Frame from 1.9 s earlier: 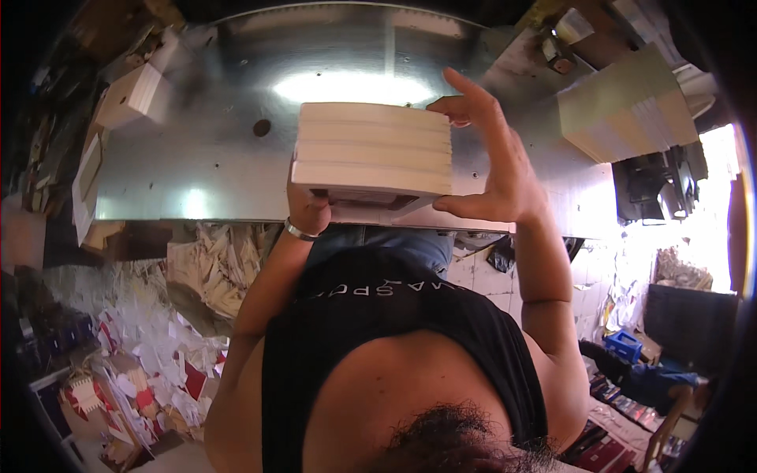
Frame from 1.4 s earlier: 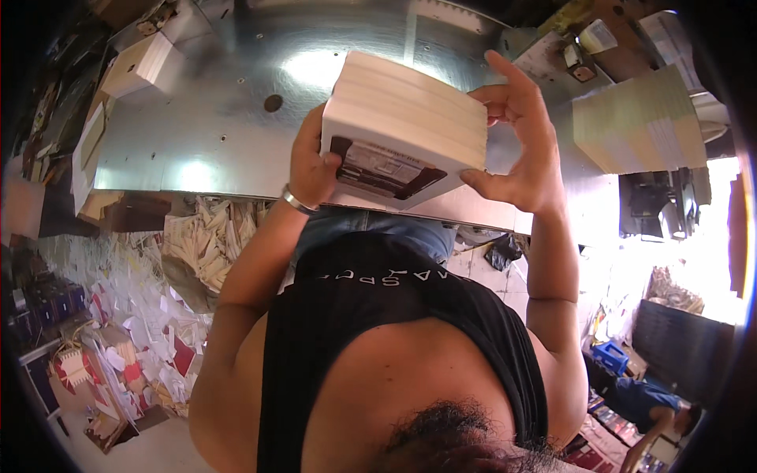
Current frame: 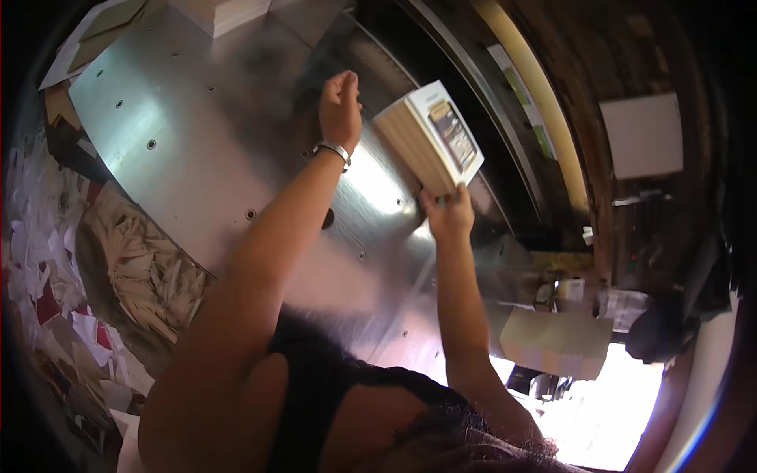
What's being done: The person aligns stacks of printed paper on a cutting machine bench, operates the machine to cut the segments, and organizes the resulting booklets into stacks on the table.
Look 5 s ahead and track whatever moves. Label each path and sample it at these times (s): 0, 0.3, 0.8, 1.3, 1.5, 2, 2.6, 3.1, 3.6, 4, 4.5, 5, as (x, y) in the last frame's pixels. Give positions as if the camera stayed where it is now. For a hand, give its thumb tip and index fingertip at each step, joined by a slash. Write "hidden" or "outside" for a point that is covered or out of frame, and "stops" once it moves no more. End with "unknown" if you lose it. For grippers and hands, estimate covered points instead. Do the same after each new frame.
stack of white-covered books: (431, 137) (412, 57) (400, 47) (401, 45) (401, 46) (400, 46) (392, 36) stops
stack of white-covered books: (590, 341) (590, 341) (590, 341) (590, 341) (590, 341) (590, 341) (590, 341) (590, 341) (587, 335) (591, 351) (594, 351) (532, 390)
left hand: (344, 70)/(344, 72) (346, 75)/(351, 81) (347, 77)/(352, 82) (337, 75)/(346, 81) (338, 76)/(347, 81) (342, 75)/(348, 80) (349, 68)/(342, 69) (358, 154)/(362, 119) (353, 198)/(358, 155) (356, 198)/(362, 156) (359, 201)/(361, 159) (412, 333)/(460, 268)
right hand: (458, 184)/(446, 177) (449, 77)/(438, 75) (440, 64)/(426, 69) (402, 31)/(401, 47) (392, 24)/(390, 34) (390, 25)/(412, 59) (458, 299)/(484, 282) (568, 364)/(575, 375) (569, 353)/(583, 374) (577, 362)/(594, 386) (582, 371)/(607, 366) (524, 409)/(553, 401)

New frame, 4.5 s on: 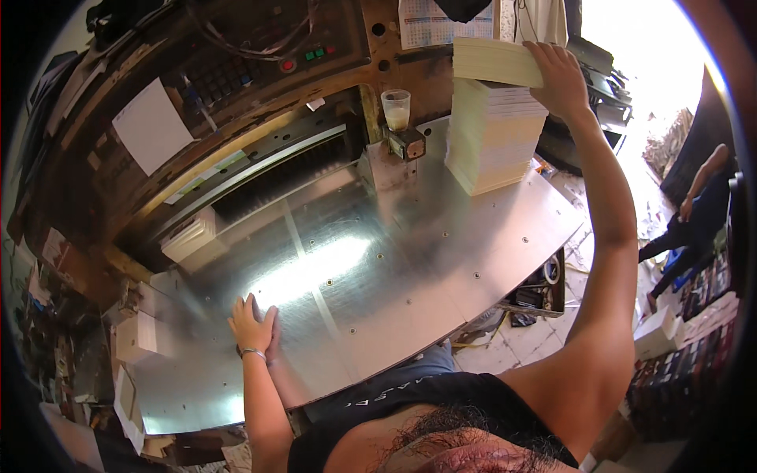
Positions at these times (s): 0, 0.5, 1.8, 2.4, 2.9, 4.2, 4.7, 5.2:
stack of white-covered books: (499, 63) (413, 237) (345, 330) (343, 333) (335, 339) (274, 340) stops
left hand: (274, 308)/(249, 294) (359, 324)/(298, 268) (348, 373)/(311, 338) (339, 372)/(331, 350) (338, 374)/(319, 338) (316, 368)/(271, 320) (315, 368)/(270, 314) (318, 366)/(284, 321)
right hand: (540, 79)/(529, 38) (511, 221)/(504, 171) (410, 346)/(406, 323) (399, 343)/(394, 291) (397, 342)/(394, 278) (371, 332)/(330, 284) (372, 343)/(357, 314) (376, 339)/(361, 304)

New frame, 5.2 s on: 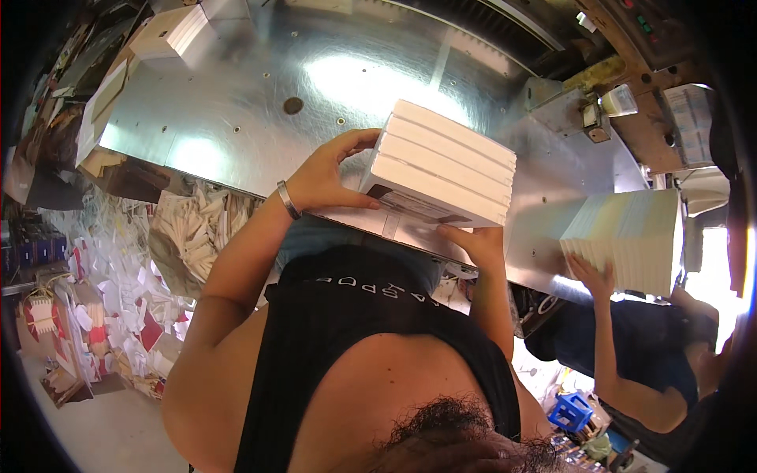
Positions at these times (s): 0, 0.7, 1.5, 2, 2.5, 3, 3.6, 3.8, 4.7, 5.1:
stack of white-covered books: (440, 166) (450, 171) (457, 184) (456, 102) (457, 51) (460, 55) (415, 0) stops
stack of white-covered books: hidden hidden hidden hidden hidden hidden (641, 285) (641, 285) (639, 227) (638, 232)
left hand: (375, 203)/(383, 131) (410, 164)/(408, 122) (409, 59)/(404, 57) (359, 129)/(366, 118) (399, 153)/(402, 141) (400, 145)/(403, 133) (376, 113)/(366, 82) (349, 51)/(346, 46) (354, 52)/(351, 45) (355, 52)/(353, 46)
right hand: (441, 227)/(458, 187) (475, 225)/(493, 182) (479, 221)/(510, 211) (464, 122)/(494, 135) (457, 43)/(450, 46) (511, 59)/(457, 38) (483, 265)/(504, 235) (562, 282)/(587, 282) (599, 242)/(642, 305) (612, 242)/(653, 269)

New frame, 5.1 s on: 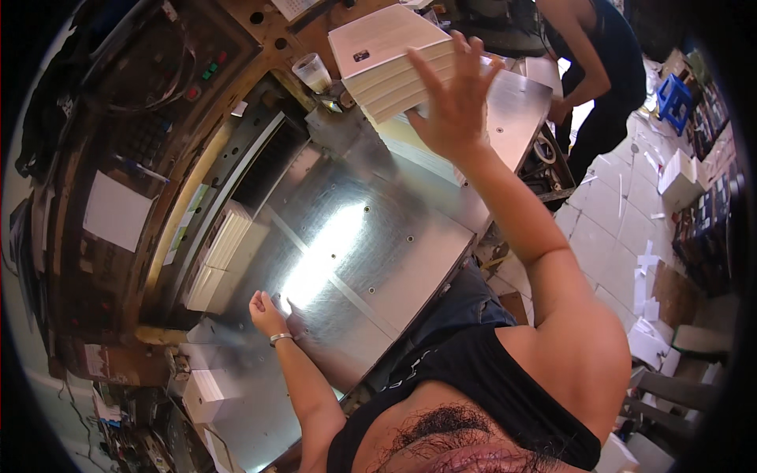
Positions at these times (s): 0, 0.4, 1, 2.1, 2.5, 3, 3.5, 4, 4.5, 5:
stack of white-covered books: (396, 65) (386, 77) (341, 272) (347, 294) (343, 287) (323, 270) (336, 275) (362, 282) (336, 292) (348, 270)
left hand: (262, 291)/(259, 289) (264, 290)/(257, 288) (341, 331)/(320, 301) (354, 341)/(332, 332) (362, 326)/(341, 308) (339, 313)/(326, 300) (344, 314)/(329, 300) (375, 324)/(344, 302) (353, 331)/(302, 306) (348, 333)/(303, 300)
right hand: (417, 97)/(421, 45) (395, 105)/(369, 71) (386, 272)/(362, 203) (406, 292)/(386, 244) (395, 284)/(375, 235) (375, 271)/(352, 220) (357, 262)/(303, 213) (373, 290)/(329, 267) (380, 280)/(323, 251) (402, 284)/(374, 242)

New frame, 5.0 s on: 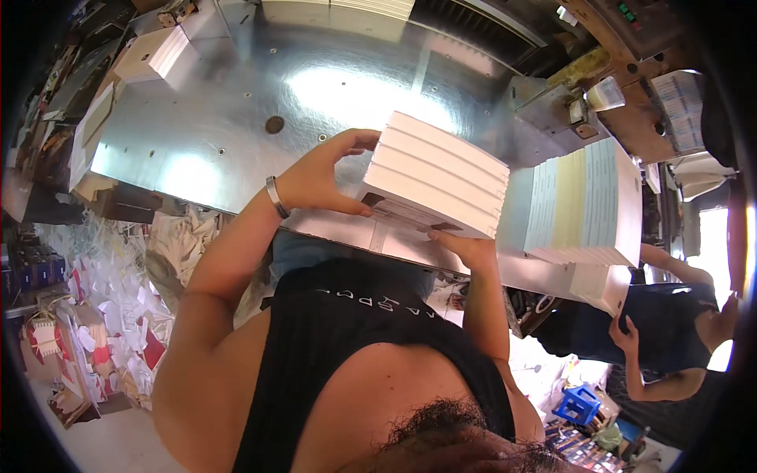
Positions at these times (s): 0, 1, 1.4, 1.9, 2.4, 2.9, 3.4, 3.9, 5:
stack of white-covered books: (435, 177) (467, 217) (466, 155) (453, 29) (449, 24) (455, 20) (457, 22) (454, 13) (450, 14)
left hand: (370, 208)/(382, 134) (478, 185)/(465, 144) (405, 55)/(404, 54) (366, 37)/(379, 44) (359, 40)/(372, 45) (351, 40)/(362, 46) outside/(363, 2) outside outside
right hand: (430, 233)/(457, 185) (489, 255)/(487, 247) (492, 190)/(515, 194) (472, 36)/(475, 56) (459, 22)/(470, 43) (474, 30)/(492, 40) (460, 28)/(497, 51) (421, 13)/(466, 30) (414, 13)/(463, 30)

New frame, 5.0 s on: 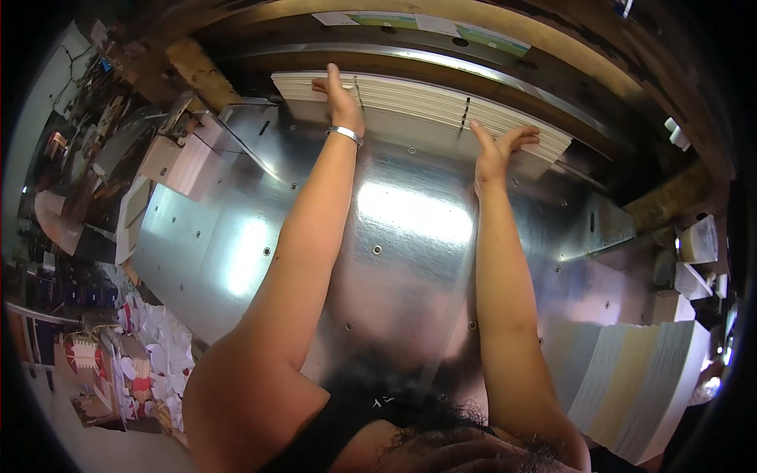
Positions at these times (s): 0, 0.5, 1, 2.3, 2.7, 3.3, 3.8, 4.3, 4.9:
right hand: (472, 116)/(533, 129) (488, 120)/(540, 134) (493, 121)/(542, 134) (484, 120)/(541, 134) (485, 121)/(540, 134) (458, 220)/(506, 167) (447, 444)/(465, 406) (462, 439)/(479, 412) (465, 437)/(482, 411)

